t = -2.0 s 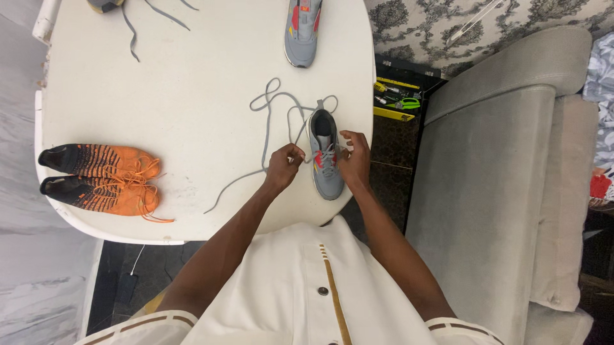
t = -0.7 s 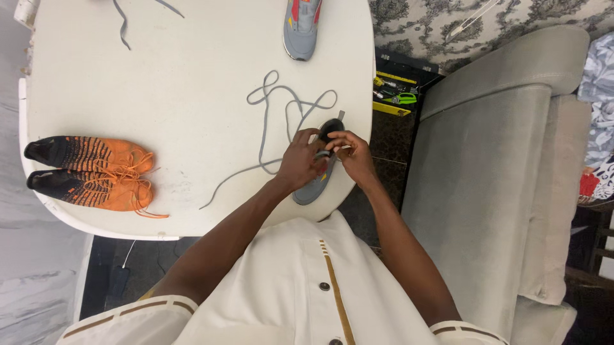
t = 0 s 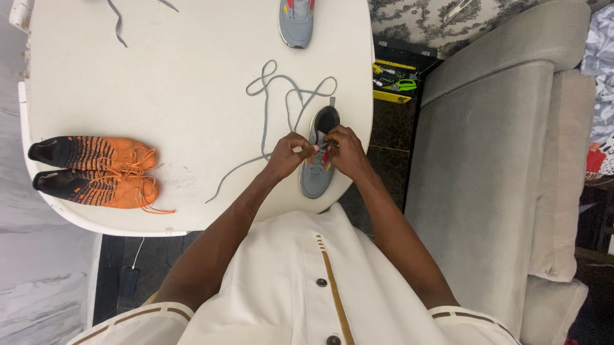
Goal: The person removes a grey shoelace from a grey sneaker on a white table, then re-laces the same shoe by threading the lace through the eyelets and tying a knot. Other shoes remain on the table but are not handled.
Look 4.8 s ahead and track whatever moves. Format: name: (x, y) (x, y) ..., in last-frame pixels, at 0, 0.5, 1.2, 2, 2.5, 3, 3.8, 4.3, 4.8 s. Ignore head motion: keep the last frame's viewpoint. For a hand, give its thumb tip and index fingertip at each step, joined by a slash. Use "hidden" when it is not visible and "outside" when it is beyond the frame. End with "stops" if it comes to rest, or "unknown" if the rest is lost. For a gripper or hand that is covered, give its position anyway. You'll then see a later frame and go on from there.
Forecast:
grey sneaker with red and yellow accents: (319, 153) (318, 153) (308, 145) stops
grey shoelace: (318, 148) (305, 149) (278, 144) (261, 144) (238, 157) (240, 150) (262, 140) (292, 146) (277, 150)
left hand: (317, 149)/(310, 160) (300, 152)/(301, 157) (260, 137)/(266, 146) (234, 135)/(241, 143) (194, 129)/(206, 137) (210, 122)/(217, 122) (251, 106)/(260, 103) (298, 141)/(304, 144) (260, 141)/(261, 146)
right hand: (330, 149)/(325, 142) (331, 150)/(323, 141) (327, 147)/(319, 133) (326, 143)/(320, 133) (325, 143)/(321, 134) (316, 150)/(315, 139) (315, 148)/(314, 138) (307, 146)/(293, 146) (307, 151)/(303, 141)

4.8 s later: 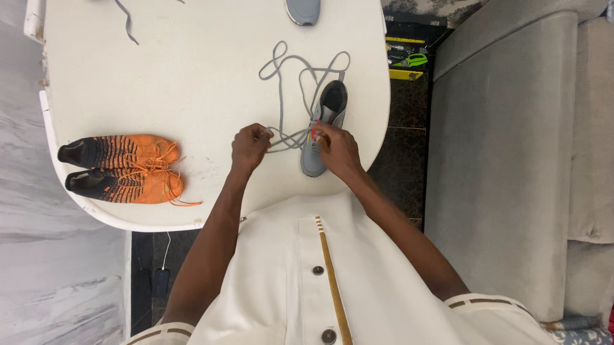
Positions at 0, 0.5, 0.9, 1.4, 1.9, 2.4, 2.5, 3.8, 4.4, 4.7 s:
grey shoelace: (288, 140) (292, 138) (280, 138) (295, 125) (287, 113) (276, 95) (276, 94) (283, 128) stops
left hand: (270, 133)/(271, 138) (293, 142)/(290, 134) (304, 136)/(309, 129) (285, 103)/(295, 98) (272, 67)/(284, 67) outside outside (324, 120)/(328, 118) (322, 125)/(322, 125) (322, 125)/(323, 123)
right hand: (317, 138)/(313, 128) (317, 132)/(315, 131) (310, 138)/(308, 139) (330, 137)/(331, 128) (319, 125)/(333, 117) (334, 120)/(331, 126) (335, 120)/(332, 125) (335, 124)/(332, 125) (332, 125)/(331, 124) (330, 128)/(331, 126)

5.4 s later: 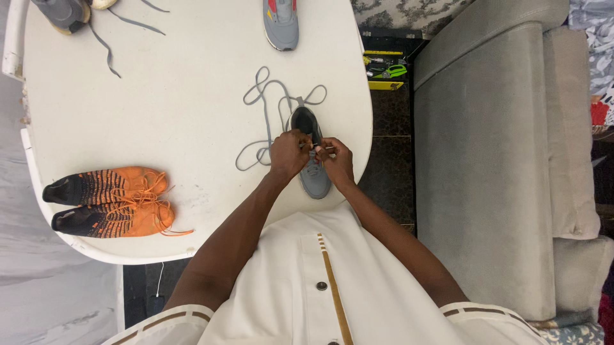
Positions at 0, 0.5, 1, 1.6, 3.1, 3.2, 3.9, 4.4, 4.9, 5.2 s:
grey shoelace: (269, 153) (268, 153) (307, 156) (322, 142) (306, 156) stops
left hand: (308, 147)/(308, 146) (311, 144)/(311, 143) (304, 146)/(303, 143) (299, 142)/(303, 141) (295, 162)/(290, 162) (291, 161)/(288, 158) (295, 158)/(291, 160) (291, 145)/(283, 161) (292, 136)/(288, 151) (284, 132)/(284, 147)
right hand: (317, 149)/(317, 143) (317, 146)/(315, 143) (348, 139)/(351, 131) (377, 136)/(370, 135) (330, 144)/(329, 146) (330, 144)/(328, 145) (325, 142)/(322, 139) (329, 145)/(326, 139) (336, 145)/(335, 139) (328, 145)/(326, 137)

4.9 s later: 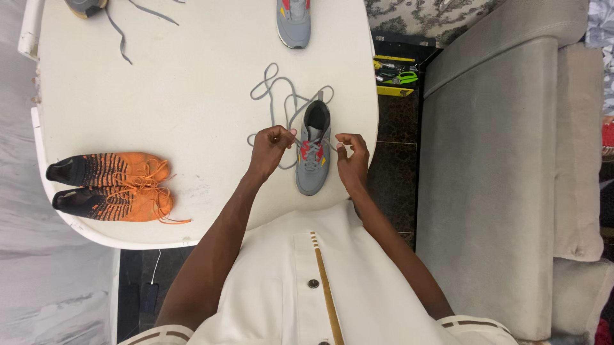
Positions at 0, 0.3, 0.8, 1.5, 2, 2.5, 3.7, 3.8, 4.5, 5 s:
grey sneaker with red and yellow accents: (314, 149) (314, 149) (311, 150) (292, 155) (292, 156) (289, 161) (282, 156) (283, 158) (290, 164) (297, 167)
grey shoelace: (309, 150) (307, 150) (308, 150) (293, 154) (299, 159) (302, 156) (286, 169) (291, 166) (291, 171) (304, 166)
left hand: (295, 131)/(290, 146) (288, 127)/(286, 141) (309, 144)/(303, 145) (288, 146)/(281, 150) (289, 148)/(283, 151) (283, 154)/(281, 155) (278, 149)/(273, 151) (279, 150)/(273, 151) (286, 148)/(281, 155) (302, 157)/(294, 153)
right hand: (338, 145)/(338, 139) (330, 144)/(329, 136) (320, 152)/(315, 139) (287, 172)/(299, 170) (308, 163)/(311, 162) (327, 148)/(322, 159) (303, 209)/(306, 212) (304, 193)/(308, 199) (290, 190)/(288, 196) (301, 174)/(304, 180)

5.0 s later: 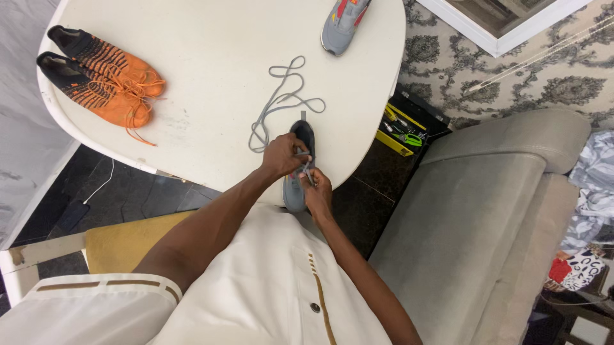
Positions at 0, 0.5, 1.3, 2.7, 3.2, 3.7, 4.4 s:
grey shoelace: (306, 170) (298, 168) (299, 154) (303, 165) stops
left hand: (309, 161)/(303, 154) (310, 157)/(305, 156) (316, 135)/(311, 149) (302, 159)/(303, 157) (302, 161)/(304, 159) (306, 162)/(305, 161) (308, 159)/(306, 158)
right hand: (300, 176)/(299, 182) (276, 197)/(276, 194) (291, 162)/(286, 163) (304, 166)/(311, 166) (311, 166)/(313, 167) (308, 166)/(312, 166) (314, 160)/(314, 157)

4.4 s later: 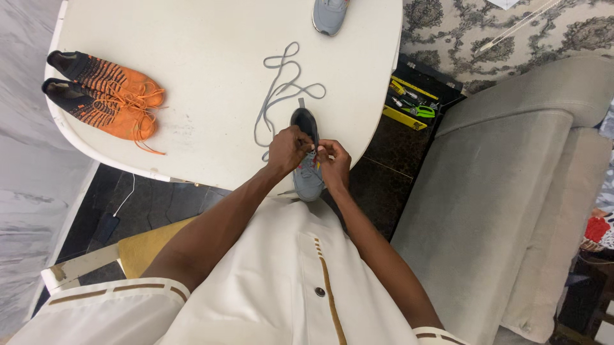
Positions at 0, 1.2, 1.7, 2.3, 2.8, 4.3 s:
grey shoelace: (312, 155) (329, 148) (350, 157) (308, 160) (298, 161) (304, 144)
left hand: (313, 147)/(310, 146) (303, 148)/(305, 143) (300, 144)/(301, 142) (292, 154)/(293, 145) (293, 154)/(293, 154) (282, 134)/(282, 135)
right hand: (319, 147)/(319, 145) (386, 144)/(382, 147) (407, 177)/(409, 184) (327, 155)/(325, 148) (305, 159)/(305, 155) (328, 133)/(323, 145)

